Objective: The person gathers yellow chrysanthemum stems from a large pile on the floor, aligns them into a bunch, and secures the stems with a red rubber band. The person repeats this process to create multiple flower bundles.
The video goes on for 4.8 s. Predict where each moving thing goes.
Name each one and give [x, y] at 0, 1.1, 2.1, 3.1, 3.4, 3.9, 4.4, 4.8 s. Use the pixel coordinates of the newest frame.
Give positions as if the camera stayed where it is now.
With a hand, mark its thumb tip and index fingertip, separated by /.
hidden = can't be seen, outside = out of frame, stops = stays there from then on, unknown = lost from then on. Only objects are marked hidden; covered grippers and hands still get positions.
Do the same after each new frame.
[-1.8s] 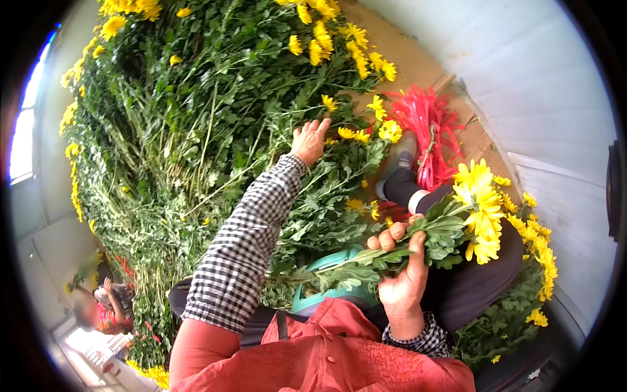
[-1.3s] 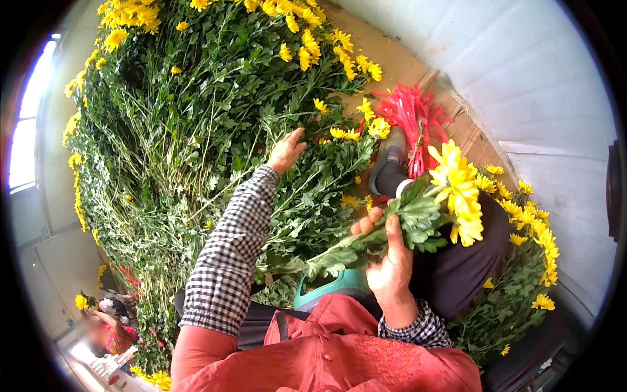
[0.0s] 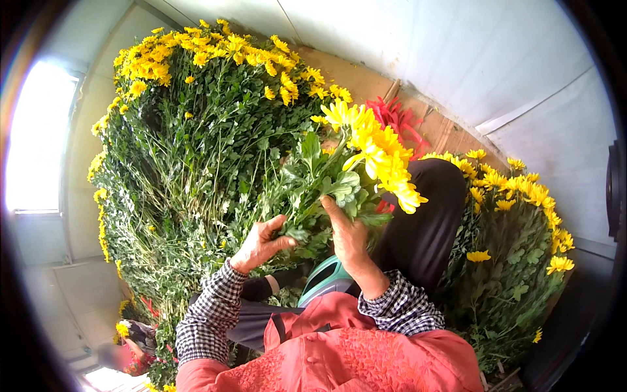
bunch of yellow chrysanthemums: [338, 181] [342, 174] [340, 180] [375, 220] [399, 235] [376, 212] [369, 207] [374, 200]
left hand: [293, 237]/[291, 228] [302, 228]/[303, 225] [297, 216]/[302, 225] [275, 189]/[273, 182] [257, 173]/[261, 161] [312, 240]/[321, 227] [257, 222]/[254, 220] [278, 221]/[269, 217]
right hand: [323, 206]/[328, 196] [327, 198]/[335, 182] [320, 222]/[321, 187] [348, 243]/[343, 240] [372, 250]/[371, 262] [360, 249]/[358, 238] [349, 214]/[347, 213] [352, 203]/[347, 200]

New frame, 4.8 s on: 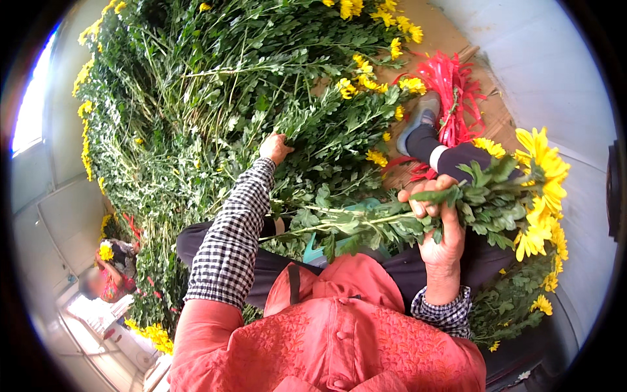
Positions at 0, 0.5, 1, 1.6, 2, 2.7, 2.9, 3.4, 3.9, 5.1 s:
bunch of yellow chrysanthemums: [475, 208] [461, 165] [454, 178] [460, 196] [460, 183] [444, 174] [448, 180] [471, 225] [463, 217] [471, 206]
left hand: [292, 150]/[282, 142] [321, 173]/[322, 147] [343, 202]/[372, 184] [347, 137]/[345, 126] [314, 119]/[320, 106] [344, 198]/[355, 181] [346, 215]/[364, 198] [340, 184]/[339, 180] [265, 101]/[260, 88] [297, 231]/[311, 185]
right hand: [448, 199]/[438, 189] [428, 168]/[418, 164] [438, 198]/[428, 157] [441, 201]/[436, 170] [437, 182]/[440, 156] [401, 209]/[410, 181] [429, 201]/[429, 159] [463, 249]/[447, 225] [454, 235]/[436, 234] [498, 229]/[491, 163]

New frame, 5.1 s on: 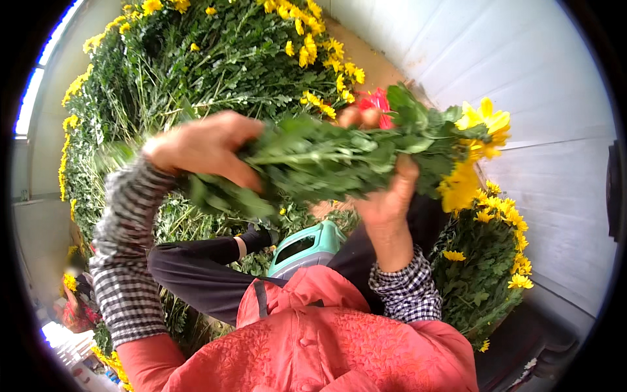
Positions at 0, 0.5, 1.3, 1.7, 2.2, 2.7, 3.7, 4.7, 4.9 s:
bunch of yellow chrysanthemums: [377, 152] [257, 198] [306, 191] [334, 211] [333, 189] [334, 177] [338, 177] [339, 185] [339, 189]
single yellow chrysanthemum stem: hidden hidden [237, 95] [237, 95] [265, 142] [289, 143] [292, 125] [290, 102] [302, 79]
left hand: [258, 194]/[269, 166] [250, 260]/[242, 257] [294, 159]/[303, 143] [255, 111]/[253, 100] [265, 160]/[263, 153] [281, 167]/[280, 158] [281, 124]/[281, 127] [275, 116]/[273, 111] [273, 107]/[273, 96]
right hand: [399, 157]/[378, 116] [235, 235]/[230, 215] [263, 231]/[258, 213] [290, 242]/[279, 220] [293, 217]/[282, 201] [295, 204]/[285, 192] [303, 205]/[292, 198] [302, 213]/[294, 200] [302, 218]/[295, 201]

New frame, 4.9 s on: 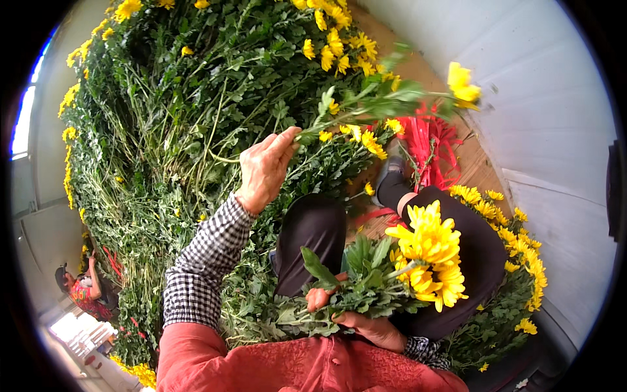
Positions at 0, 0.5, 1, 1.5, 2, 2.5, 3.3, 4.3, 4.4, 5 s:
bunch of yellow chrysanthemums: [377, 284] [379, 306] [373, 289] [367, 292] [368, 289] [373, 272] [367, 263] [378, 276] stops
single yellow chrysanthemum stem: [338, 116] [257, 180] [273, 164] [269, 175] hidden hidden hidden hidden hidden hidden
handful of yellow chrysanthemum stems: hidden hidden hidden hidden hidden [245, 66] [274, 72] [307, 147] [309, 147] [303, 167]
left hand: [295, 144]/[295, 128] [265, 196]/[265, 194] [292, 167]/[288, 158] [277, 167]/[277, 170] [297, 188]/[304, 166] [240, 81]/[225, 60] [260, 92]/[254, 80] [291, 145]/[288, 133] [291, 144]/[289, 134] [290, 179]/[282, 161]
right hand: [331, 319]/[324, 294] [341, 334]/[335, 304] [343, 318]/[337, 289] [343, 319]/[336, 289] [343, 315]/[338, 287] [344, 306]/[338, 278] [339, 302]/[332, 273] [344, 312]/[337, 282] stops

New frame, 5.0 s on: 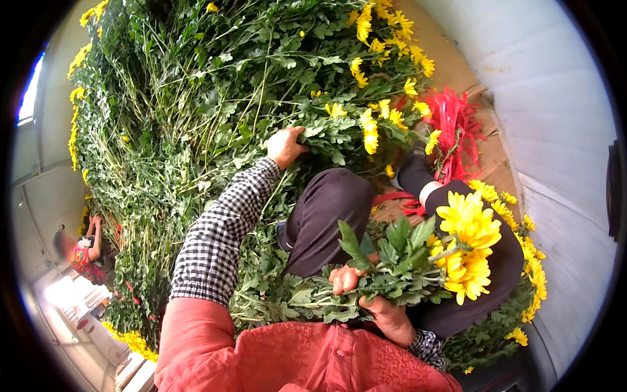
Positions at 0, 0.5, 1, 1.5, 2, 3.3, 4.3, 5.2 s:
bunch of yellow chrysanthemums: [402, 269] [389, 256] [354, 240] [381, 257] [395, 255] [370, 277] [360, 289] [188, 270]
handful of yellow chrysanthemum stems: [323, 139] [279, 121] hidden hidden hidden hidden hidden hidden
single yellow chrysanthemum stem: hidden hidden [270, 230] [237, 240] [237, 240] [241, 220] hidden hidden
left hand: [307, 150]/[301, 131] [249, 163]/[246, 123] [307, 294]/[311, 266] [337, 304]/[328, 268] [343, 276]/[354, 239] [229, 251]/[249, 229] [298, 339]/[298, 261] [246, 297]/[202, 254]
right hand: [361, 303]/[361, 269] [358, 264]/[353, 240] [319, 265]/[315, 251] [338, 288]/[340, 265] [343, 274]/[343, 258] [333, 299]/[334, 249] [330, 316]/[323, 295] [401, 348]/[399, 343]

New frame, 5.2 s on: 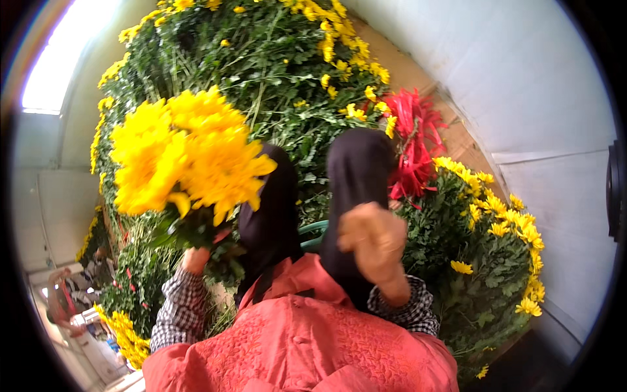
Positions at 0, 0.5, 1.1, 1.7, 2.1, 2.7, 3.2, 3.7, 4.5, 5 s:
bunch of yellow chrysanthemums: [191, 191] [169, 217] [227, 197] [218, 183] [232, 177] [169, 145] [165, 147] [230, 151] [274, 225] [277, 210]
red plastic tie strip: hidden hidden hidden [453, 152] [456, 168] [226, 177] [219, 196] [250, 237] [256, 197] [232, 250]
left hand: [230, 218]/[204, 188] [203, 218]/[187, 211] [234, 235]/[225, 230] [233, 234]/[226, 213] [238, 237]/[237, 215] [176, 194]/[195, 187] [175, 187]/[196, 182] [237, 200]/[236, 175] [267, 212]/[276, 209] [278, 220]/[282, 210]
right hand: [345, 222]/[346, 224] [440, 142]/[433, 153] [403, 127]/[404, 116] [468, 142]/[459, 143] [460, 156]/[458, 151] [204, 152]/[208, 148] [194, 158]/[187, 156] [261, 279]/[261, 274] [243, 173]/[252, 190] [217, 233]/[200, 233]

